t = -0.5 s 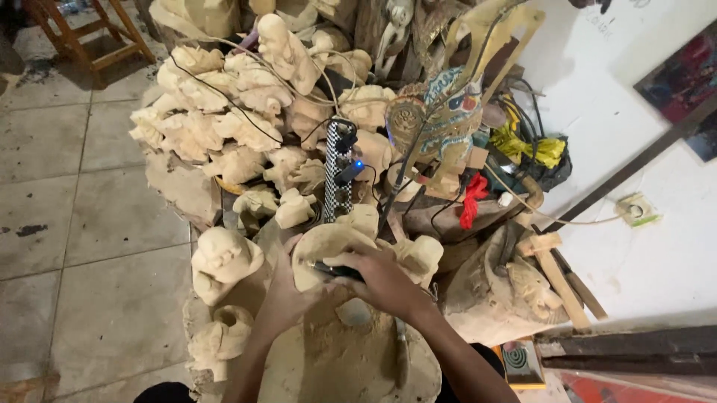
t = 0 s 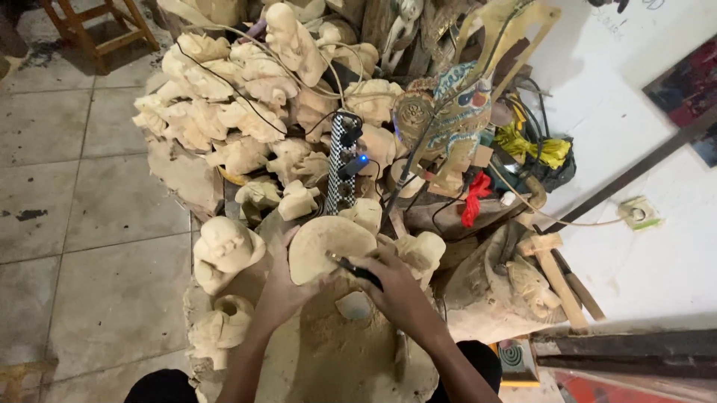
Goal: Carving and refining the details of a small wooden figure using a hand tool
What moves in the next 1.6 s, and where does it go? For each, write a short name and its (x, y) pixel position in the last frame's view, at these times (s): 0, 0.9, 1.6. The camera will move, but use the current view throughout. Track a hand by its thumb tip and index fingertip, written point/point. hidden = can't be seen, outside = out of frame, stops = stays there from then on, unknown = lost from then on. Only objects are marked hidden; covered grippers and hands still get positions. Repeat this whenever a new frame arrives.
black rotary carving tool: (358, 271) (378, 269) (380, 261)
right hand: (356, 278)/(350, 268) (369, 281)/(369, 262) (370, 269)/(371, 251)

